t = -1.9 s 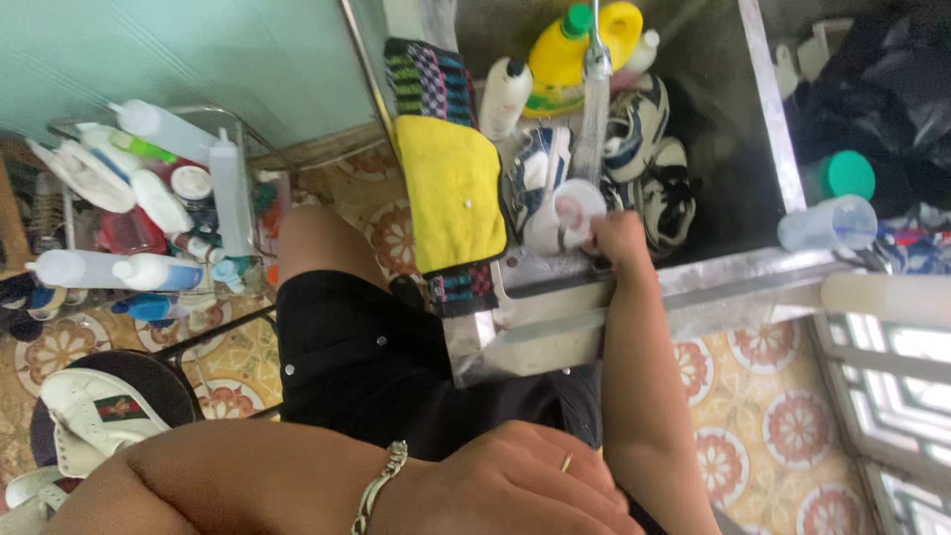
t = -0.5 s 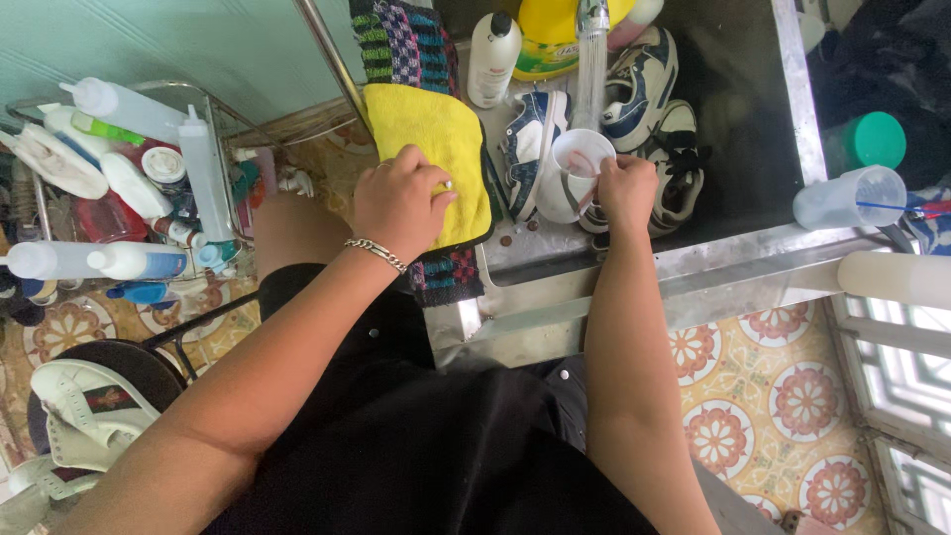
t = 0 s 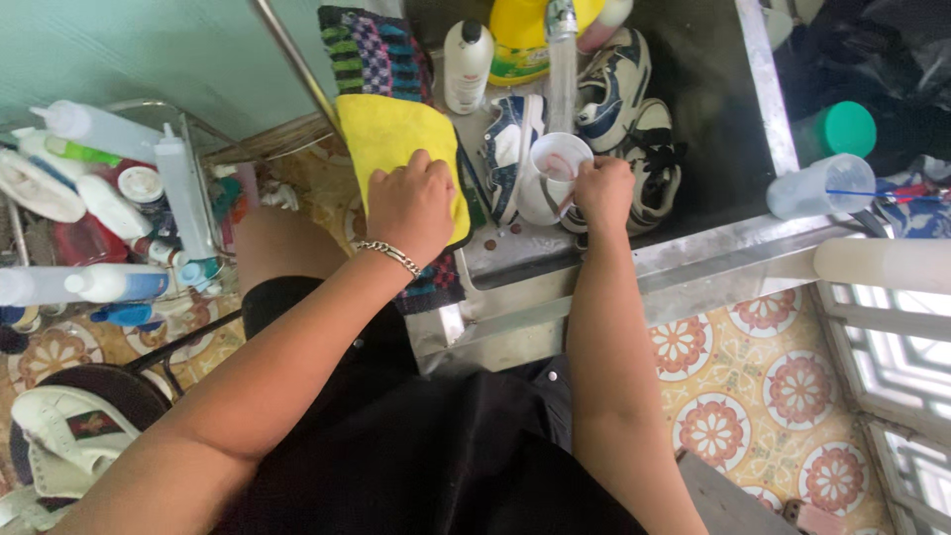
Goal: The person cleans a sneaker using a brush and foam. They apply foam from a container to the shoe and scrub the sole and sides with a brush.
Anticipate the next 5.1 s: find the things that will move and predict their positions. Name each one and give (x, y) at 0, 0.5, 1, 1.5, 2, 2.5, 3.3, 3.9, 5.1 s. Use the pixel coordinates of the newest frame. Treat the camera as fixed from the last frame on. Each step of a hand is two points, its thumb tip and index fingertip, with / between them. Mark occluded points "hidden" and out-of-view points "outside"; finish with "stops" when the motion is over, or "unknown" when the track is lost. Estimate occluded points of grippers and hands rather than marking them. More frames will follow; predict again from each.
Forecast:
small translucent plastic cup: (554, 175) (566, 172) (564, 171) (564, 163) (576, 123) (569, 122) (570, 99) (569, 108) (577, 113)
black and white sneaker: (574, 217) (574, 217) (574, 217) (574, 217) (574, 217) (574, 217) (574, 217) (541, 196) (540, 175)
left hand: (451, 192)/(442, 191) (554, 126)/(545, 133) (561, 129)/(552, 140) (571, 119)/(580, 114) (553, 120)/(547, 118) (543, 127)/(534, 145) (547, 85)/(543, 110) (551, 94)/(543, 98) (553, 108)/(546, 113)
right hand: (588, 164)/(585, 167) (595, 167)/(598, 170) (594, 161)/(591, 171) (595, 156)/(589, 164) (592, 125)/(613, 110) (580, 125)/(610, 97) (642, 187)/(645, 178) (555, 244)/(546, 247) (641, 160)/(663, 161)

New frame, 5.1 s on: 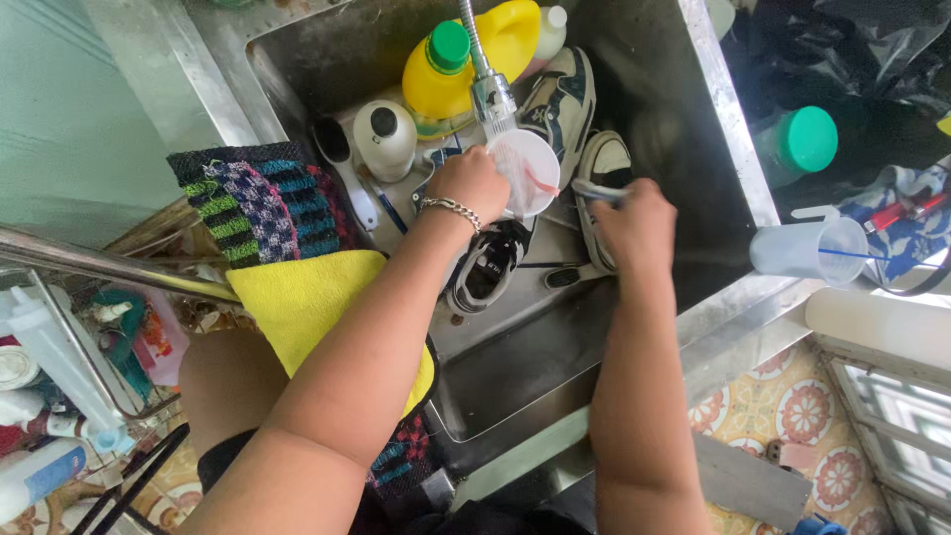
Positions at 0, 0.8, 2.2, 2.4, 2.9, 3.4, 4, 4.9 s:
white scrub brush with blue bristles: (603, 193) (575, 177) (575, 172) (573, 172) (558, 180) (548, 190) (543, 186) (641, 180)
left hand: (490, 175)/(483, 172) (492, 183)/(495, 194) (500, 183)/(494, 173) (497, 176)/(491, 167) (502, 183)/(495, 172) (505, 179)/(499, 169) (515, 176)/(487, 183) (494, 176)/(496, 182)
right hand: (604, 206)/(630, 201) (573, 176)/(595, 157) (590, 164)/(597, 147) (585, 168)/(593, 152) (563, 175)/(575, 155) (558, 181)/(568, 164) (551, 180)/(564, 162) (714, 170)/(710, 153)

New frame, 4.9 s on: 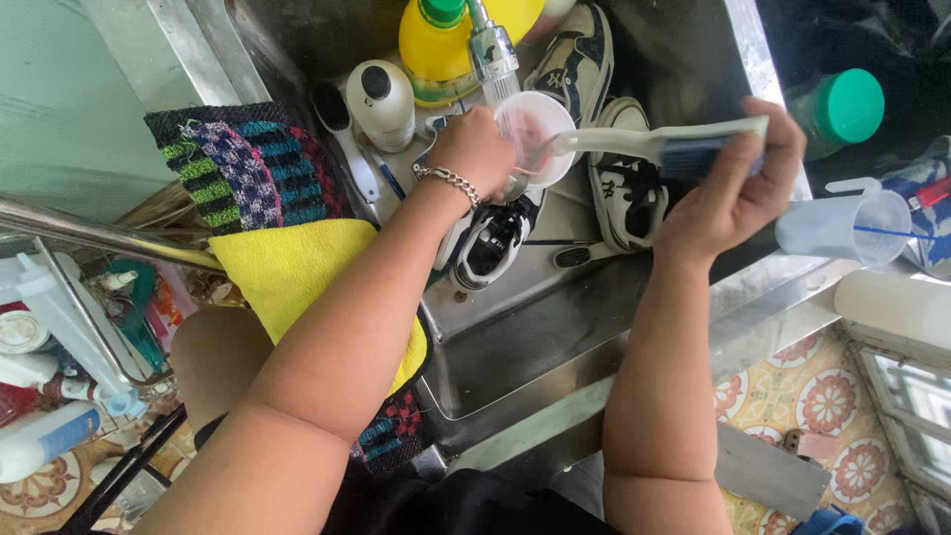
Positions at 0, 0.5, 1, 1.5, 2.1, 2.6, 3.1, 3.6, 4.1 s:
small translucent plastic cup: (532, 140) (536, 136) (532, 138) (523, 124) (535, 136) (540, 137) (538, 145) (533, 145) (552, 153)
white scrub brush with blue bristles: (661, 144) (562, 146) (634, 149) (604, 171) (632, 133) (550, 143) (567, 140) (567, 160) (696, 169)
left hand: (499, 142)/(502, 149) (499, 139)/(509, 133) (501, 133)/(499, 127) (485, 130)/(487, 142) (495, 135)/(502, 133) (504, 140)/(518, 136) (532, 146)/(517, 128) (511, 141)/(504, 139) (549, 149)/(531, 152)
right hand: (747, 131)/(743, 111) (569, 135)/(587, 116) (709, 133)/(710, 121) (660, 153)/(666, 136) (686, 129)/(700, 110) (543, 155)/(569, 118) (561, 149)/(580, 120) (569, 155)/(591, 123) (678, 158)/(690, 153)

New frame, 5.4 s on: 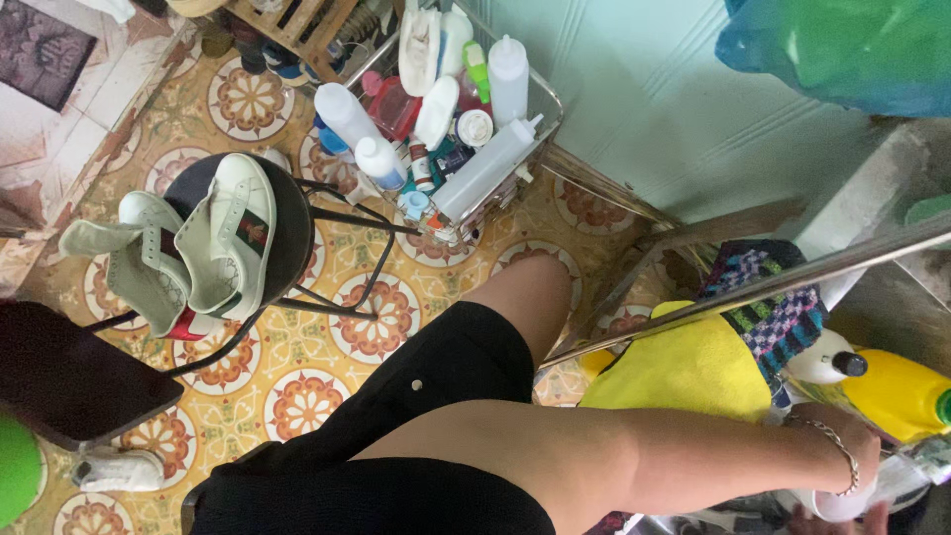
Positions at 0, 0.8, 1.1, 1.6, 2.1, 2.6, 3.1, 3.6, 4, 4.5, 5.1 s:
small translucent plastic cup: (829, 473) outside outside outside outside outside outside (741, 444) (745, 457) (692, 464) (692, 464)
white scrub brush with blue bristles: hidden (720, 496) (720, 496) (720, 496) (720, 496) (720, 496) (720, 496) (720, 496) (720, 496) (736, 504) (823, 518)
black and white sneaker: (645, 421) (645, 421) (645, 421) (645, 421) (645, 421) (728, 441) (715, 481) (856, 430) (853, 423) (885, 438) (882, 445)
left hand: (852, 475)/(842, 455) (890, 429)/(860, 421) outside outside outside (679, 476)/(689, 453) (802, 514)/(764, 493) (890, 406)/(891, 427) (861, 372)/(886, 408) (871, 375)/(900, 413) (849, 376)/(877, 407)

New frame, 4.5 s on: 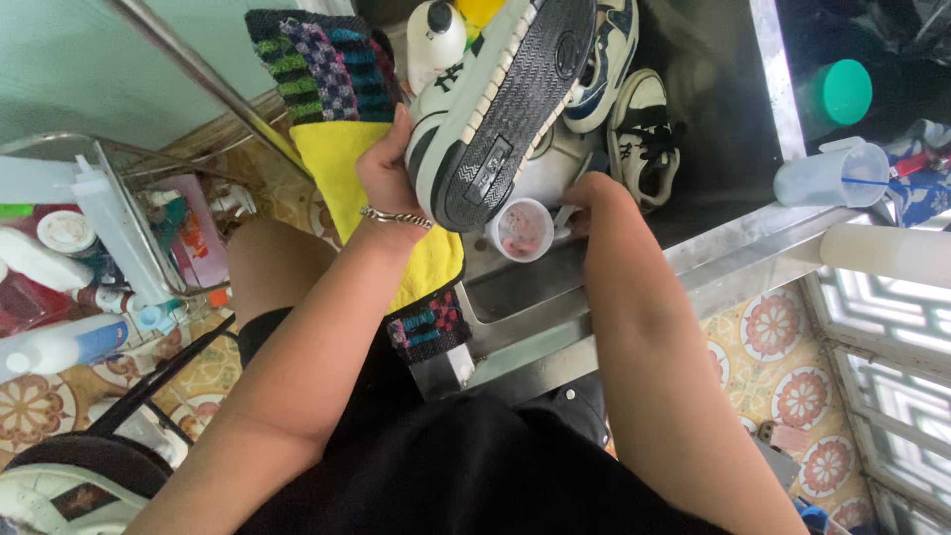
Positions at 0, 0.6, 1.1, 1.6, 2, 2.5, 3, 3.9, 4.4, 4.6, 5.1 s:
white scrub brush with blue bristles: (565, 217) (580, 169) hidden hidden hidden (653, 294) (612, 337) (534, 372) (521, 371) (606, 319) (492, 387)
black and white sneaker: (498, 104) (508, 108) (515, 112) (521, 119) (528, 224) (496, 310) (521, 342) (532, 336) stops
left hand: (396, 109)/(447, 100) (401, 122)/(443, 111) (409, 128)/(450, 120) (418, 132)/(452, 122) (418, 254)/(462, 240) (413, 337)/(471, 340) (491, 339)/(469, 323) (521, 443)/(499, 357) stops
right hand: (567, 206)/(572, 208) (577, 193)/(588, 183) (530, 235)/(532, 231) (517, 257)/(521, 242) (515, 244)/(503, 218) (689, 330)/(679, 311) (599, 391)/(612, 337) (552, 404)/(557, 373) (555, 395)/(553, 374) (599, 352)/(600, 335) (538, 405)/(528, 398)

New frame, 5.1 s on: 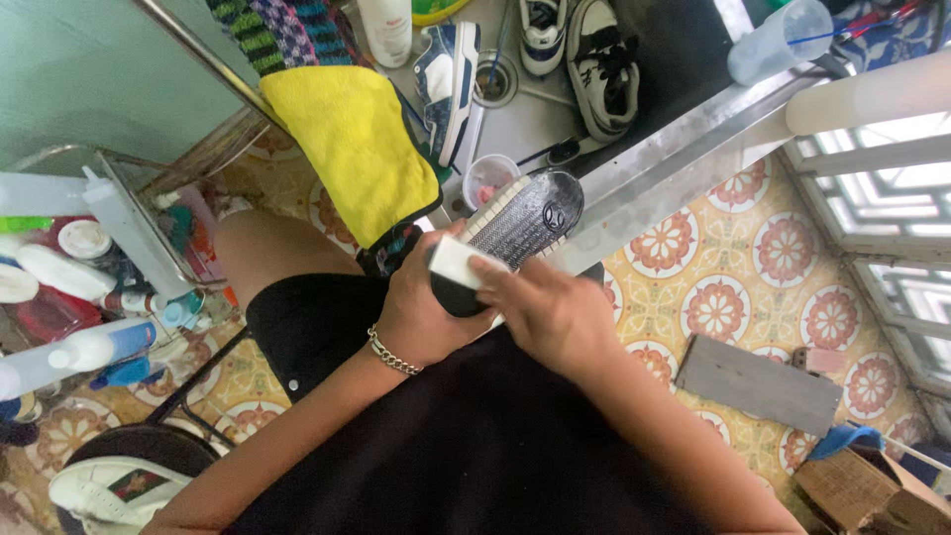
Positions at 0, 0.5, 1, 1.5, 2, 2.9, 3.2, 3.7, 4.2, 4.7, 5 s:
white scrub brush with blue bristles: (468, 266) (567, 190) (547, 210) (575, 183) (518, 238) (522, 265) (517, 269) (576, 218) (495, 295) (505, 249) (513, 219)
black and white sneaker: (507, 238) (503, 250) (508, 249) (509, 245) (513, 241) (518, 236) (517, 232) (515, 233) (517, 227) (518, 226) (526, 211)
left hand: (497, 309)/(460, 225) (498, 315)/(460, 234) (499, 315)/(466, 228) (500, 315)/(465, 231) (502, 312)/(467, 226) (505, 301)/(475, 216) (508, 298)/(469, 212) (502, 299)/(467, 212) (509, 306)/(468, 215) (507, 307)/(474, 209) (514, 291)/(484, 198)
right hand: (515, 277)/(503, 268) (571, 240)/(566, 202) (569, 251)/(549, 215) (572, 227)/(571, 186) (554, 264)/(554, 221) (557, 287)/(554, 267) (548, 292)/(548, 256) (557, 277)/(559, 243) (530, 313)/(524, 269) (541, 289)/(524, 250) (538, 273)/(517, 242)

